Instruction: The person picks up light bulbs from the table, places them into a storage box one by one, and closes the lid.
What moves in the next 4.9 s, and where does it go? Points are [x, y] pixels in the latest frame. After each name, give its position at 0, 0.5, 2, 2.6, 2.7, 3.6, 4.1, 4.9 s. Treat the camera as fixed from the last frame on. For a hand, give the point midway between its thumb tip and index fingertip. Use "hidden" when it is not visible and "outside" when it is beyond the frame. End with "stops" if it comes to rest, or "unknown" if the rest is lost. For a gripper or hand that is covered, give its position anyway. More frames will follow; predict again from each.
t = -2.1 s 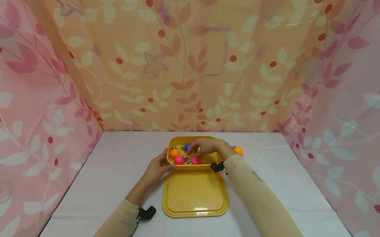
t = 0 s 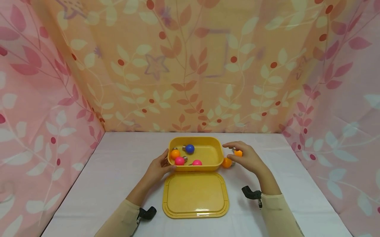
orange light bulb: [227, 163] [227, 163] [227, 164] [228, 162] [228, 161] [228, 150] [215, 138] [197, 142]
right hand: [225, 152] [231, 153] [231, 165] [233, 163] [234, 162] [233, 152] [220, 138] [201, 140]

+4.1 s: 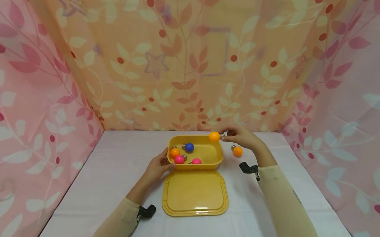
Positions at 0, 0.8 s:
orange light bulb: [214, 137] [197, 141]
right hand: [220, 137] [201, 139]

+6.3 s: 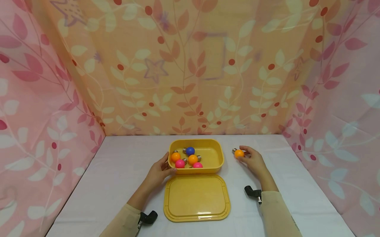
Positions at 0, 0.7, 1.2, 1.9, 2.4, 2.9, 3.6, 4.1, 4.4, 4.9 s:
orange light bulb: [239, 154] [239, 153] [237, 150] [229, 143] [216, 139] [206, 142] [201, 146] [201, 152] [203, 151] [203, 149]
right hand: [239, 153] [238, 153] [237, 149] [228, 143] [215, 139] [204, 142] [200, 147] [199, 150] [200, 149] [204, 147]

